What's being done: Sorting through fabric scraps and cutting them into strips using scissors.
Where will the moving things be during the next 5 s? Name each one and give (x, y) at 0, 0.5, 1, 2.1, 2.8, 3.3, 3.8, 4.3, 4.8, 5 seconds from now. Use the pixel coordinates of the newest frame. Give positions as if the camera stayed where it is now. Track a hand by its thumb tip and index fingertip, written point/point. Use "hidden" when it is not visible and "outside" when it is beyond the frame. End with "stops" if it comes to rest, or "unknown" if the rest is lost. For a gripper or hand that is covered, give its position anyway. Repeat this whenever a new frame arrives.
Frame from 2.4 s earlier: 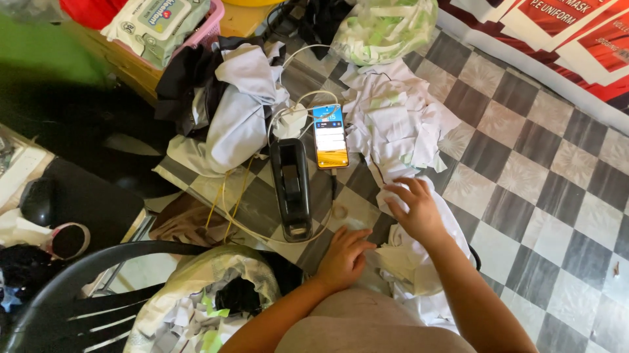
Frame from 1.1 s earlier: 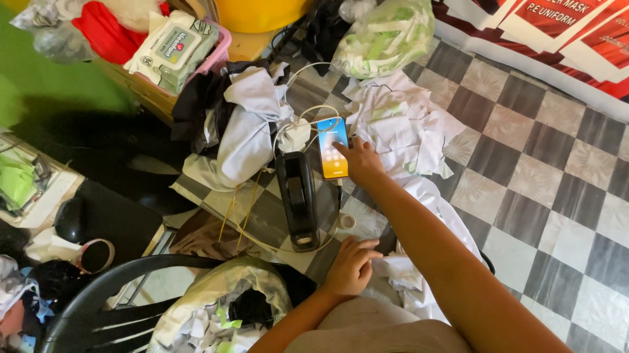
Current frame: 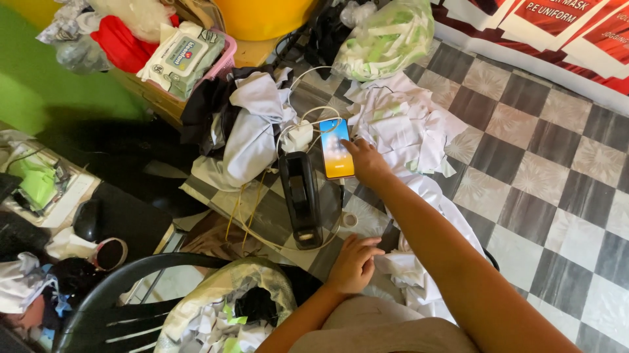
bundle of white fabric scraps: (425, 245) (425, 245) (425, 245) (425, 245) (425, 245) (438, 266) (430, 261) (434, 262) (380, 233) (395, 198)
large black scissors: (491, 260) (491, 260) (491, 260) (491, 260) (491, 260) (491, 260) (491, 260) (491, 260) (449, 232) (448, 237)
left hand: (368, 257)/(381, 253) (371, 257)/(384, 251) (359, 231)/(361, 214) (343, 210)/(346, 176) (356, 204)/(343, 179) (443, 256)/(448, 231) (358, 198)/(345, 178) (454, 313)/(452, 263) (409, 274)/(399, 278) (456, 277)/(433, 270)
right hand: (364, 163)/(341, 139) (551, 234)/(540, 219) (548, 270)/(545, 251) (549, 272)/(545, 252) (548, 272)/(545, 253) (547, 269)/(545, 249) (545, 269)/(544, 250) (537, 268)/(541, 251) (459, 272)/(466, 248) (475, 271)/(470, 243)

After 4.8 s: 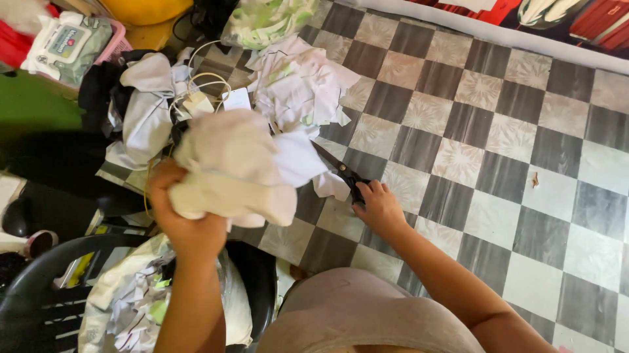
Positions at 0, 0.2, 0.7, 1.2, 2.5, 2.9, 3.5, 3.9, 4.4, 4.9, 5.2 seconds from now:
bundle of white fabric scraps: (234, 167) (205, 122) (456, 81) (406, 119) (387, 113) (383, 119) (372, 126) (362, 122) (354, 118) (367, 107) (360, 108)
large black scissors: (346, 174) (348, 179) (466, 210) (561, 232) (455, 190) (341, 241) (281, 221) (271, 211) (346, 182) (379, 209) (342, 227)
cut white fabric piece: hidden hidden hidden hidden hidden hidden hidden (272, 184) (291, 139) hidden hidden
left hand: (219, 183)/(186, 178) (201, 159)/(144, 142) (403, 29)/outside (393, 111)/(384, 87) (264, 86)/(271, 98) (254, 117)/(262, 118) (234, 169)/(243, 171) (267, 175)/(285, 165) (276, 113)/(255, 88) (311, 181)/(314, 182) (240, 164)/(241, 158)
right hand: (355, 207)/(359, 184) (370, 204)/(365, 180) (474, 244)/(475, 231) (519, 249)/(530, 245) (459, 223)/(460, 210) (393, 281)/(344, 262) (321, 257)/(292, 254) (291, 253)/(294, 257) (362, 228)/(340, 202) (377, 238)/(383, 236) (362, 244)/(349, 253)

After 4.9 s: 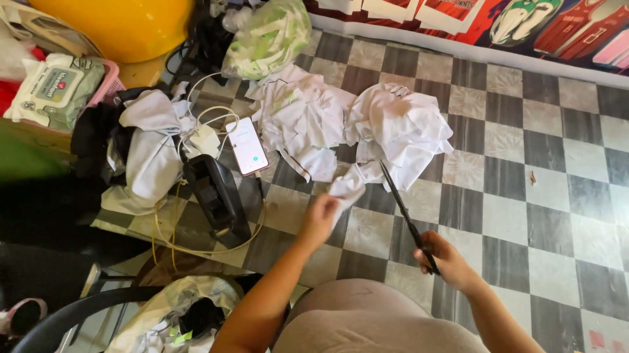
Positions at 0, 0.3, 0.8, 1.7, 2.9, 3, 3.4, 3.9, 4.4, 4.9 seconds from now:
large black scissors: (410, 224) (383, 247) (329, 237) (338, 219) (397, 252) (390, 247) (356, 222) (358, 220) (382, 220) (396, 250)
left hand: (335, 204)/(337, 205) (261, 196)/(260, 189) (281, 191)/(264, 173) (296, 227)/(285, 194) (319, 180)/(318, 179) (310, 175)/(310, 172) (309, 181)/(311, 181) (313, 206)/(316, 203) (330, 180)/(324, 181) (331, 185)/(328, 185)
right hand: (415, 252)/(417, 249) (411, 261)/(392, 272) (353, 249)/(331, 258) (364, 237)/(342, 240) (425, 276)/(401, 280) (421, 270)/(392, 275) (383, 241)/(356, 250) (366, 241)/(366, 247) (398, 244)/(385, 247) (427, 268)/(401, 284)

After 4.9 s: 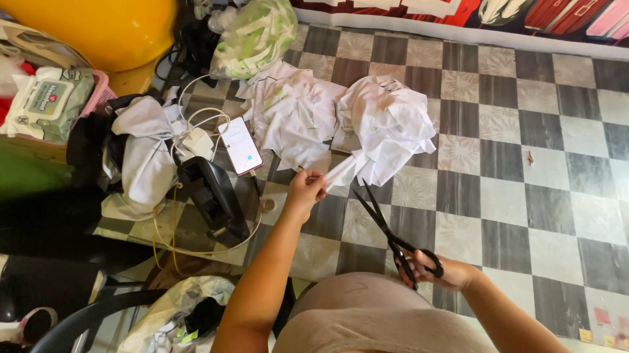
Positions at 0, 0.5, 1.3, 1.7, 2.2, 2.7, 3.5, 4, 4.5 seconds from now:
bundle of white fabric scraps: (386, 126) (378, 129) (377, 128) (376, 130) (376, 130) (379, 129) (382, 144) stops
large black scissors: (390, 237) (357, 201) (347, 194) (356, 184) (393, 192) (411, 222) (362, 214) (371, 207) (425, 214)
cut white fabric piece: hidden hidden (331, 206) (334, 221) hidden hidden hidden hidden hidden
cut white fabric piece: hidden hidden hidden hidden hidden hidden (324, 199) (303, 190) hidden
left hand: (324, 177)/(321, 177) (331, 205)/(329, 203) (332, 230)/(330, 225) (329, 237)/(328, 232) (318, 154)/(309, 142) (332, 164)/(330, 169) (314, 197)/(318, 195) (297, 180)/(296, 174) (368, 202)/(367, 200)
right hand: (420, 252)/(397, 271) (380, 216)/(364, 229) (361, 205)/(357, 215) (367, 196)/(363, 202) (404, 215)/(397, 216) (420, 231)/(422, 247) (381, 226)/(372, 239) (379, 229)/(382, 233) (433, 232)/(429, 238)

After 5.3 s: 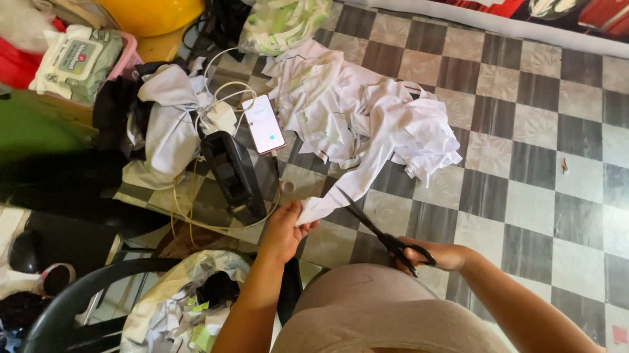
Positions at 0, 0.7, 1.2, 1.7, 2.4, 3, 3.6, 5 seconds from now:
large black scissors: (383, 237) (371, 219) (416, 213) (400, 226) (382, 209) (421, 208) (398, 215) (451, 184)
cut white fabric piece: (316, 208) (320, 227) hidden hidden hidden hidden hidden hidden
left hand: (298, 200)/(302, 207) (317, 218)/(322, 224) (363, 181)/(342, 162) (341, 188)/(340, 184) (324, 204)/(325, 203) (365, 160)/(348, 155) (341, 172)/(347, 166) (364, 161)/(365, 153)
right hand: (399, 252)/(391, 261) (381, 236)/(383, 243) (428, 234)/(421, 240) (421, 246)/(406, 249) (388, 226)/(391, 230) (433, 235)/(424, 236) (424, 236)/(398, 238) (442, 198)/(447, 201)

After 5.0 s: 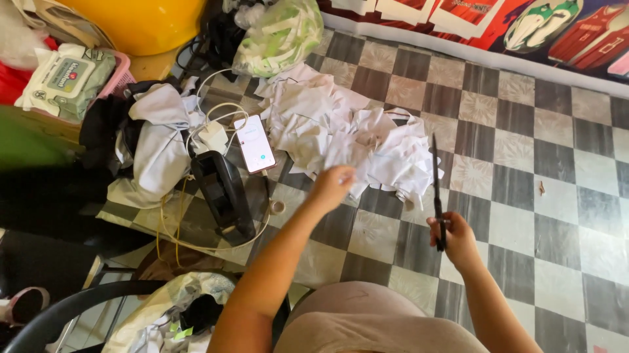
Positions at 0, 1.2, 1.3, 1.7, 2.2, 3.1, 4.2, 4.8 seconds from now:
bundle of white fabric scraps: (388, 155) (390, 156) (389, 157) (388, 163) (377, 163) (432, 164) (444, 136) (444, 136)
large black scissors: (437, 204) (407, 228) (397, 238) (376, 200) (440, 178) (449, 142) (456, 186) (456, 186)
left hand: (355, 180)/(356, 172) (347, 155)/(350, 153) (346, 159)/(348, 157) (353, 193)/(355, 194) (328, 161)/(308, 133) (453, 194)/(464, 165) (279, 178)/(261, 175) (269, 174)/(265, 180)
right hand: (429, 218)/(434, 220) (435, 255)/(407, 261) (432, 260)/(394, 267) (407, 220)/(372, 228) (425, 201)/(442, 200) (467, 174)/(476, 169) (290, 157)/(286, 156) (273, 147)/(269, 152)

